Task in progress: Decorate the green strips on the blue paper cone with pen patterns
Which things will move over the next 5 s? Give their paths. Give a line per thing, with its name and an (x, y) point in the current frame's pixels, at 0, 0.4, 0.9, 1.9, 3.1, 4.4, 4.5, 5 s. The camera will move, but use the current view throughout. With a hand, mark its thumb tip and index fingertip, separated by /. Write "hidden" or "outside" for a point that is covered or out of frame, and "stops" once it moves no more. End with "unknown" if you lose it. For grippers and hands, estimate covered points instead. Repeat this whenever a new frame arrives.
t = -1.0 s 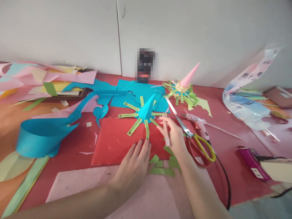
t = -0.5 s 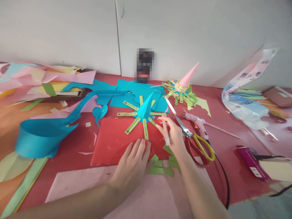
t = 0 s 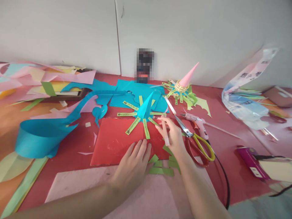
right hand: (158, 127)/(158, 121) (162, 122)/(162, 123) (153, 127)/(158, 136) (152, 128)/(157, 138) (153, 129)/(158, 139) (154, 129)/(159, 138) (154, 129)/(159, 138) (152, 128)/(158, 138)

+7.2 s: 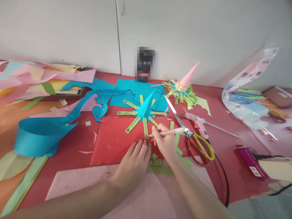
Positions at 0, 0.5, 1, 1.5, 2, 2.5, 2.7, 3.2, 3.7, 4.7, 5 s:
pink pen: (167, 133) (167, 133) (168, 132) (167, 133) (167, 133) (167, 133) (167, 133) (167, 132) (166, 133) (169, 132) (178, 133)
right hand: (153, 127)/(157, 137) (153, 127)/(158, 137) (154, 127)/(158, 137) (153, 127)/(158, 137) (153, 128)/(158, 137) (154, 127)/(158, 137) (154, 128)/(158, 137) (153, 127)/(158, 137) (153, 128)/(158, 137) (154, 125)/(158, 135) (168, 119)/(164, 121)

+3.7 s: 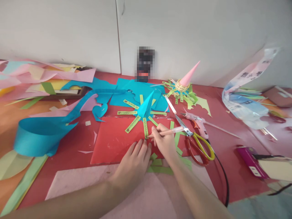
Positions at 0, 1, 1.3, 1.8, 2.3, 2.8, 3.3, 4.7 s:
pink pen: (167, 133) (169, 132) (178, 133) (171, 135) (178, 134) (166, 131) (165, 131) (169, 130)
right hand: (153, 127)/(158, 137) (154, 125)/(158, 135) (168, 119)/(164, 120) (158, 126)/(158, 123) (166, 120)/(159, 122) (152, 128)/(159, 136) (151, 130)/(157, 137) (153, 126)/(160, 136)

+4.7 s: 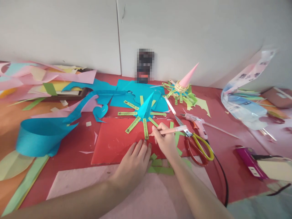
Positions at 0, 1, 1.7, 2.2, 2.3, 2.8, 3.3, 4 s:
pink pen: (168, 131) (193, 125) (196, 126) (198, 126) (198, 126) (195, 126) (193, 125) (185, 125)
left hand: (150, 158)/(149, 145) (154, 101)/(150, 92) (152, 100)/(151, 97) (162, 112)/(165, 107) (162, 113)/(165, 109) (149, 106)/(148, 100) (144, 105)/(143, 96) (134, 129)/(131, 121)
right hand: (153, 127)/(159, 136) (178, 118)/(180, 127) (180, 117)/(180, 126) (182, 116)/(181, 126) (182, 116)/(181, 126) (180, 116)/(180, 127) (177, 117)/(178, 127) (171, 119)/(170, 128)

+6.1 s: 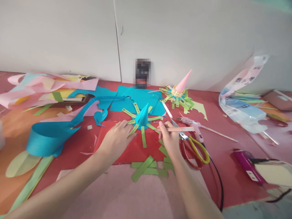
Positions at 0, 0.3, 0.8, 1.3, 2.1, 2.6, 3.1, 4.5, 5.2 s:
pink pen: (176, 129) (173, 129) (167, 125) (161, 123) stops
left hand: (135, 131)/(133, 132) (139, 141)/(143, 134) (144, 155)/(146, 143) (145, 153)/(146, 140) stops
right hand: (160, 123)/(161, 131) (159, 123)/(161, 131) (153, 120)/(155, 131) (150, 119)/(151, 128) (150, 120)/(151, 128) (149, 120)/(151, 129) stops

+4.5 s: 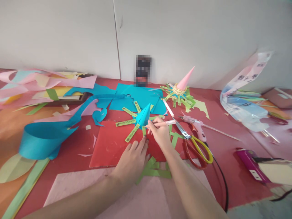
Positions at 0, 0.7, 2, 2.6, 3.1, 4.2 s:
right hand: (149, 120)/(153, 127) (150, 121)/(153, 127) (149, 121)/(153, 128) (149, 122)/(153, 129) (151, 121)/(154, 127) (157, 119)/(153, 120)

